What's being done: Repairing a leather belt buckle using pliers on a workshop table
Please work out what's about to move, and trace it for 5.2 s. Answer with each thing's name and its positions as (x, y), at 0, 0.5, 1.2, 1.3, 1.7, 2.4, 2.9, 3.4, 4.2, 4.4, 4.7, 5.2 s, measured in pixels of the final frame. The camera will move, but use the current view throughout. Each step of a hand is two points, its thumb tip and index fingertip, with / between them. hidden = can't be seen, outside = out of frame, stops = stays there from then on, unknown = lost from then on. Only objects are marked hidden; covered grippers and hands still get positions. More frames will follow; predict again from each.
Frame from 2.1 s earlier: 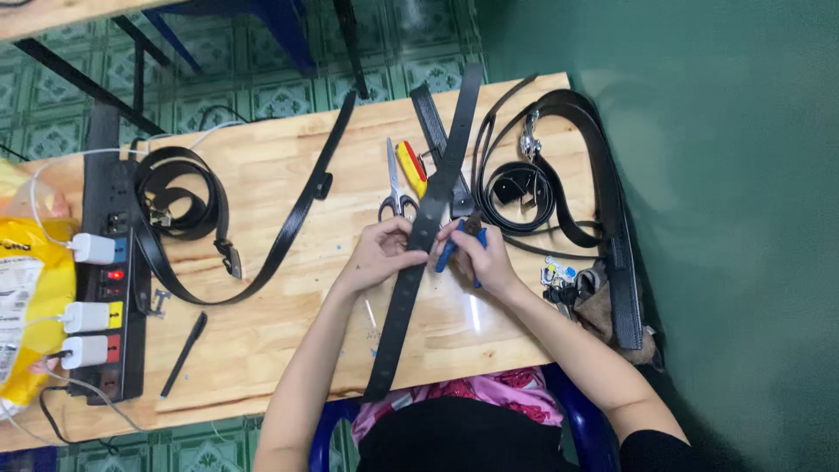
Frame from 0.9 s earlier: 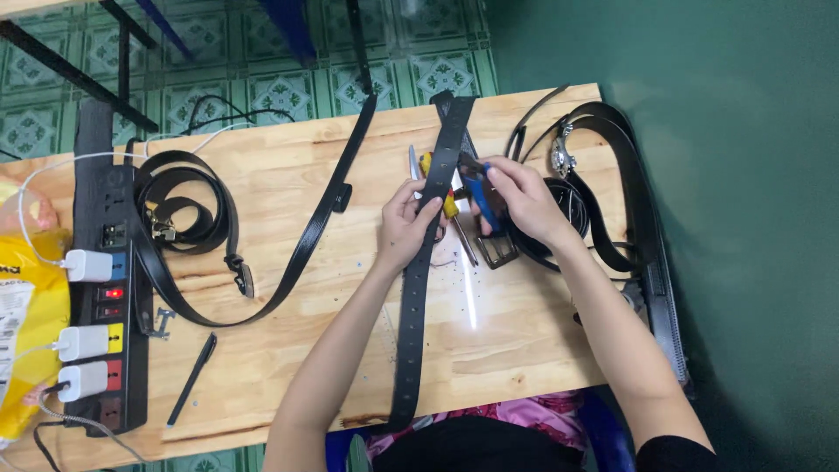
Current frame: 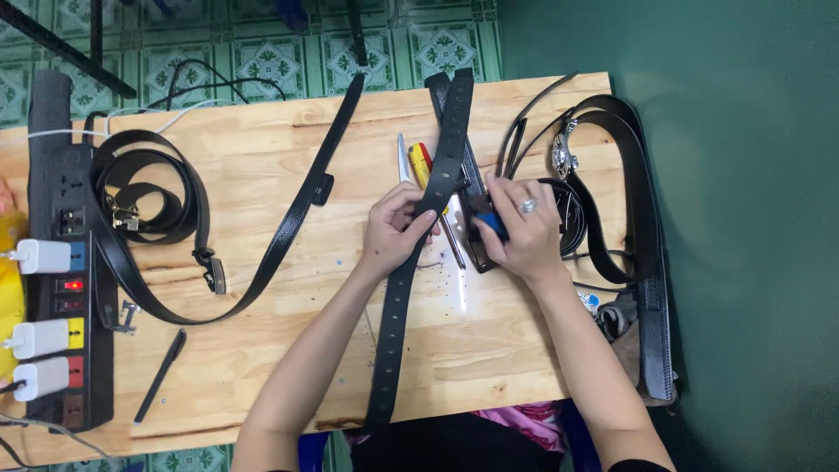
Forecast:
blue-handled pliers: (490, 220) (479, 220) (476, 220) (476, 221) (481, 223) (476, 223) (479, 224) (476, 224) (463, 227) stops
right hand: (476, 220)/(485, 176) (464, 218)/(470, 185) (458, 215)/(470, 186) (459, 215)/(469, 186) (467, 213)/(475, 192) (461, 214)/(468, 188) (463, 214)/(470, 190) (459, 215)/(466, 184) (451, 225)/(461, 194) stops

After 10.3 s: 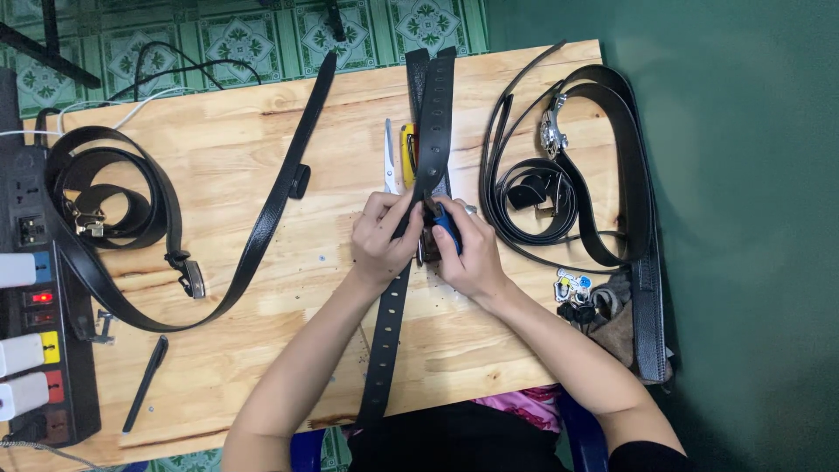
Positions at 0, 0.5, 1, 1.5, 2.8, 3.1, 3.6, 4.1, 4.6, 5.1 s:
blue-handled pliers: (444, 224) (444, 225) (442, 224) (445, 222) (444, 224) (446, 225) (464, 218) (467, 209) stops
right hand: (437, 225)/(429, 200) (438, 226)/(430, 199) (434, 226)/(425, 197) (438, 226)/(428, 199) (435, 227)/(429, 199) (436, 227)/(430, 197) (457, 221)/(453, 191) (441, 212)/(455, 177) stops

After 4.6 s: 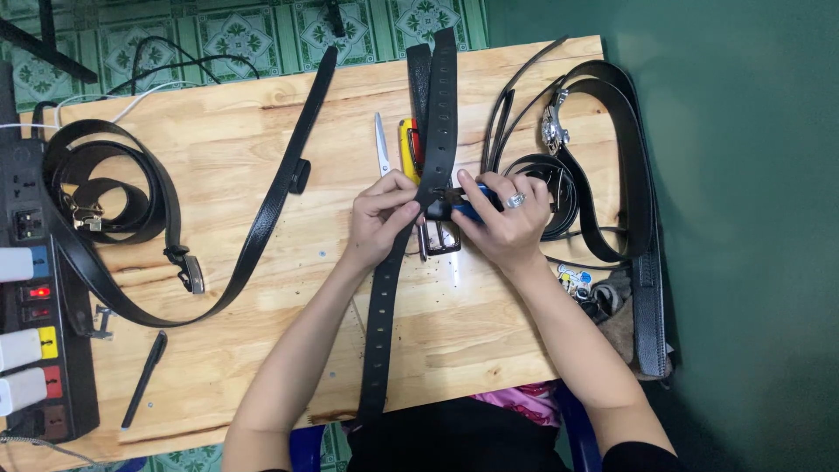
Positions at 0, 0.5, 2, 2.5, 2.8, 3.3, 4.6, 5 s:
blue-handled pliers: (472, 202) (470, 203) (470, 204) (472, 208) (475, 211) (474, 206) (448, 224) (450, 224)
right hand: (450, 202)/(459, 175) (446, 203)/(457, 171) (451, 194)/(456, 174) (451, 203)/(459, 176) (454, 196)/(464, 179) (455, 194)/(457, 176) (433, 222)/(440, 182) (433, 221)/(448, 181)

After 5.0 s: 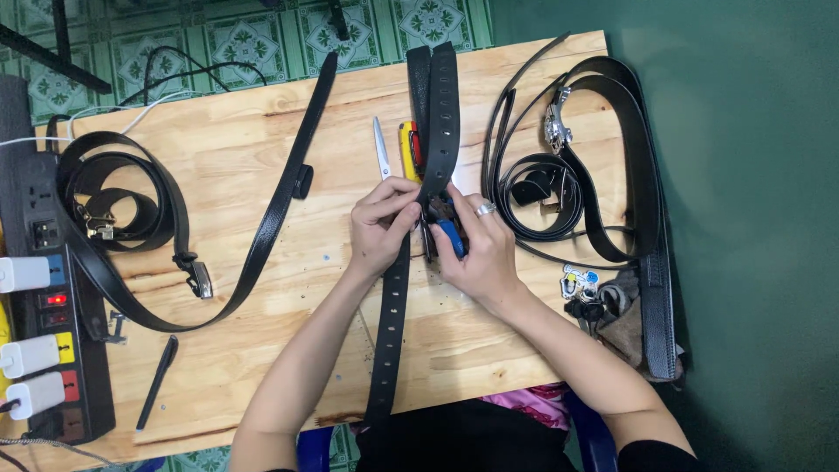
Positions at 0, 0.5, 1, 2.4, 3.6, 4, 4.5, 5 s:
left hand: (419, 201)/(423, 183) (424, 201)/(426, 184) (416, 197)/(422, 180) (415, 197)/(428, 202) (418, 204)/(423, 194) (421, 200)/(416, 185) (424, 202)/(422, 186) (429, 205)/(424, 188)
right hand: (432, 225)/(446, 185) (433, 228)/(444, 191) (433, 225)/(432, 198) (459, 226)/(442, 200) (443, 220)/(455, 172) (438, 216)/(444, 189) stops

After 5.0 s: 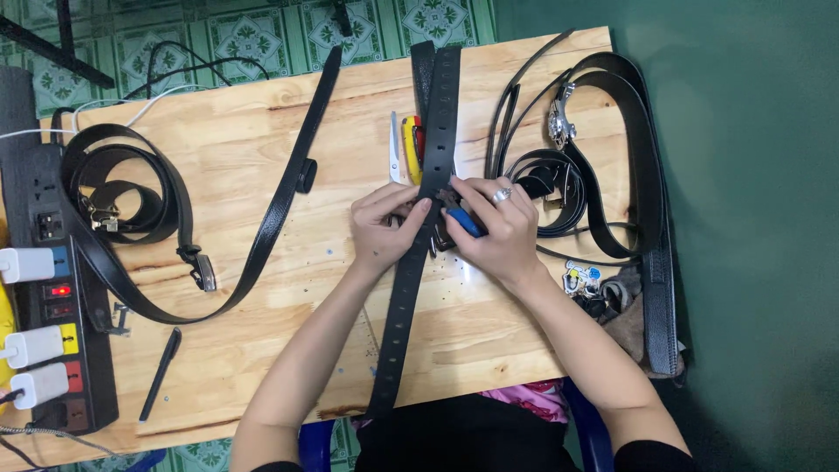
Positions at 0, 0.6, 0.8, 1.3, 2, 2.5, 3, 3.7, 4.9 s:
black belt with punched holes: (429, 195) (428, 195) (427, 195) (428, 195) (428, 195) (429, 195) (416, 196) (411, 196) (426, 197)
left hand: (432, 198)/(428, 180) (428, 198)/(429, 185) (427, 196)/(425, 182) (428, 197)/(427, 183) (426, 196)/(424, 181) (429, 198)/(425, 186) (414, 192)/(418, 187) (412, 183)/(411, 193) (423, 200)/(419, 187)

